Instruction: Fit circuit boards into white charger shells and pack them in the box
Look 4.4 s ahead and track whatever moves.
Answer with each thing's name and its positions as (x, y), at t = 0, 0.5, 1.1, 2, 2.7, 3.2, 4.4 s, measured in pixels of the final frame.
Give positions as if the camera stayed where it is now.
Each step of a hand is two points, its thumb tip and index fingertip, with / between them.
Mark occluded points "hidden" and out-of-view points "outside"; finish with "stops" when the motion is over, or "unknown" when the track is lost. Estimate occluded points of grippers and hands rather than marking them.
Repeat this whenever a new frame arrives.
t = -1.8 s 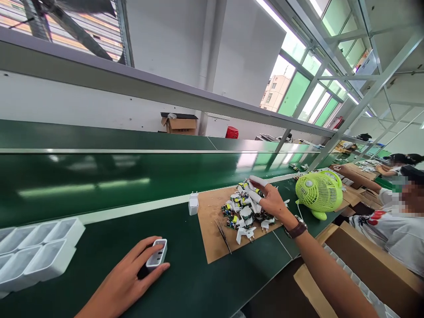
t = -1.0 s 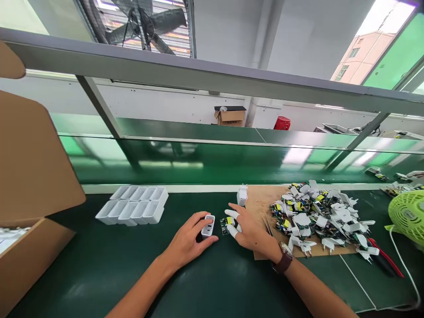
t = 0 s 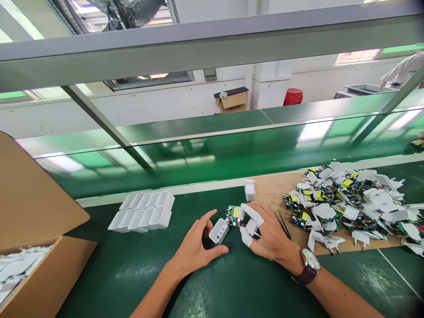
circuit board with white plug: (235, 216) (231, 229) (231, 226) (229, 226) (231, 232) (224, 227) (229, 229)
left hand: (224, 246)/(216, 210) (219, 234)/(218, 215) (219, 231)/(217, 214) (221, 232)/(220, 216) (225, 236)/(226, 217) (224, 237)/(224, 211) (222, 236)/(213, 209)
right hand: (250, 225)/(240, 207) (247, 237)/(234, 216) (246, 238)/(232, 217) (245, 242)/(231, 220) (240, 242)/(227, 224) (234, 238)/(222, 226) (232, 239)/(228, 227)

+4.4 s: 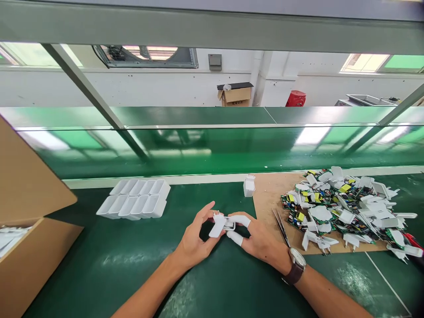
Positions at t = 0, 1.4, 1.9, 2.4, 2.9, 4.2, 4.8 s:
white charger shell: (219, 226) (227, 231) (228, 229) (233, 187) (241, 188) stops
white charger shell: (154, 207) (154, 207) (154, 207) (154, 207) (154, 207) (217, 219) (218, 217)
circuit board with white plug: hidden hidden hidden hidden hidden (305, 193) (248, 226)
left hand: (220, 229)/(213, 202) (230, 246)/(235, 232) (231, 242)/(237, 232) (237, 193)/(235, 185) (217, 196)/(218, 182) (221, 234)/(223, 220) (221, 231)/(218, 223)
right hand: (229, 233)/(226, 221) (226, 246)/(227, 204) (228, 246)/(227, 204) (233, 242)/(228, 225) (234, 240)/(228, 231) (312, 195)/(304, 190) (247, 223)/(238, 220)

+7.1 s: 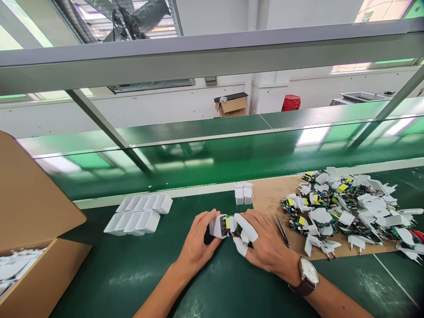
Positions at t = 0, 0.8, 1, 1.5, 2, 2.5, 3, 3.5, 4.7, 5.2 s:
white charger shell: (217, 226) (219, 228) (220, 228) (225, 233) (216, 231) (218, 234) (222, 233) (223, 233) (231, 236) (231, 239)
circuit board with white plug: (229, 225) (230, 226) (230, 225) (225, 229) (219, 225) (224, 227) (218, 231) (216, 230) (231, 231) (226, 229)
left hand: (218, 232)/(216, 211) (221, 234)/(219, 213) (221, 234)/(219, 214) (223, 240)/(221, 211) (222, 237)/(215, 206) (224, 241)/(212, 208) (221, 235)/(215, 211) (224, 239)/(213, 209) (222, 237)/(221, 230) (225, 237)/(222, 240)
right hand: (243, 235)/(232, 214) (243, 236)/(231, 216) (243, 236)/(231, 216) (239, 233)/(231, 223) (236, 236)/(225, 225) (238, 237)/(225, 230) (233, 237)/(224, 227) (230, 237)/(224, 227) (229, 254)/(227, 213) (230, 257)/(227, 214)

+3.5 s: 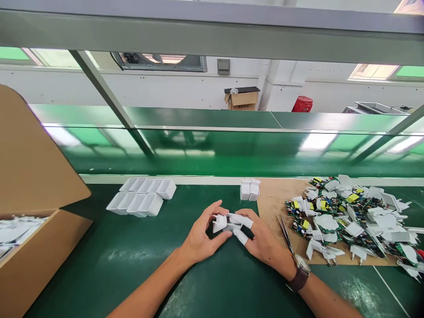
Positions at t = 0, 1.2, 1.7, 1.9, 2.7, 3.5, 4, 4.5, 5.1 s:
white charger shell: (227, 226) (235, 231) (234, 233) (235, 234) (234, 233) (235, 191) stops
circuit board with white plug: (221, 223) (235, 226) (231, 223) (233, 232) (234, 225) hidden hidden hidden hidden
white charger shell: (166, 188) (166, 188) (166, 188) (166, 188) (166, 188) (166, 188) (166, 190) (216, 207) (218, 219)
left hand: (228, 233)/(220, 201) (228, 231)/(226, 223) (230, 231)/(227, 233) (230, 239)/(237, 236) (235, 244)/(244, 234) (236, 195)/(232, 189) (189, 192)/(188, 181) (214, 214)/(213, 213) (222, 235)/(221, 225)
right hand: (235, 231)/(229, 220) (231, 248)/(232, 207) (232, 250)/(232, 208) (231, 251)/(234, 207) (232, 255)/(234, 207) (235, 246)/(232, 222) (238, 244)/(230, 227) (243, 252)/(238, 237) (294, 212)/(286, 202)

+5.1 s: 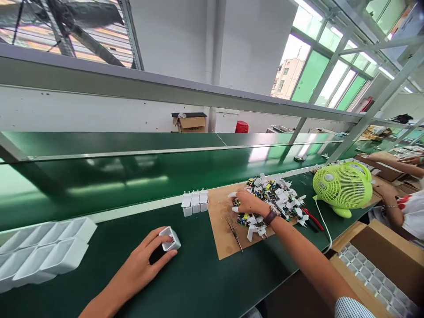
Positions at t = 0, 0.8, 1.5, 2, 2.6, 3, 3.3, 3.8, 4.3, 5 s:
white charger shell: (170, 239) (167, 239) (172, 238) (171, 239) (173, 241) (173, 241) (175, 243) (178, 238) (177, 237) (178, 240)
circuit board with white plug: (237, 204) (196, 237) (191, 232) (181, 231) (182, 231) (182, 230) (182, 233) (176, 229) (174, 225) (170, 234)
left hand: (173, 250)/(172, 241) (167, 248)/(169, 231) (173, 248)/(167, 218) (173, 244)/(170, 218) (174, 247)/(174, 220) (175, 246)/(175, 219) (178, 247)/(178, 219) (170, 237)/(171, 216) (175, 247)/(159, 215) (170, 239)/(169, 221)
right hand: (237, 208)/(230, 202) (201, 248)/(192, 227) (204, 235)/(192, 229) (196, 238)/(184, 222) (198, 238)/(184, 222) (196, 238)/(185, 222) (193, 245)/(182, 225) (187, 243)/(177, 230) (187, 238)/(175, 231) (185, 244)/(177, 237)

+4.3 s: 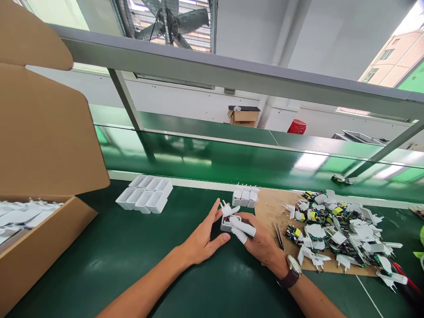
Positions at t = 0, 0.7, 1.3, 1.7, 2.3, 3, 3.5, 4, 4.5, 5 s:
white charger shell: (228, 224) (229, 226) (232, 227) (236, 224) (232, 230) (233, 235) (233, 240) (236, 229) (236, 232) (237, 232)
circuit board with white plug: (229, 213) (224, 220) (228, 215) (229, 219) (230, 227) (232, 229) (233, 231) (236, 221) (236, 223) (238, 223)
left hand: (227, 234)/(219, 198) (223, 224)/(226, 207) (229, 235)/(222, 203) (232, 234)/(232, 214) (230, 232)/(231, 221) (234, 241)/(237, 222) (236, 250)/(235, 230) (234, 233)/(233, 215) (237, 238)/(236, 218) (236, 239)/(236, 218)
right hand: (238, 230)/(230, 220) (234, 235)/(228, 225) (235, 229)/(232, 219) (241, 223)/(231, 228) (229, 240)/(237, 215) (229, 253)/(231, 214) (224, 259)/(230, 213) (243, 231)/(238, 222) (243, 230)/(237, 225) (245, 227)/(238, 222)

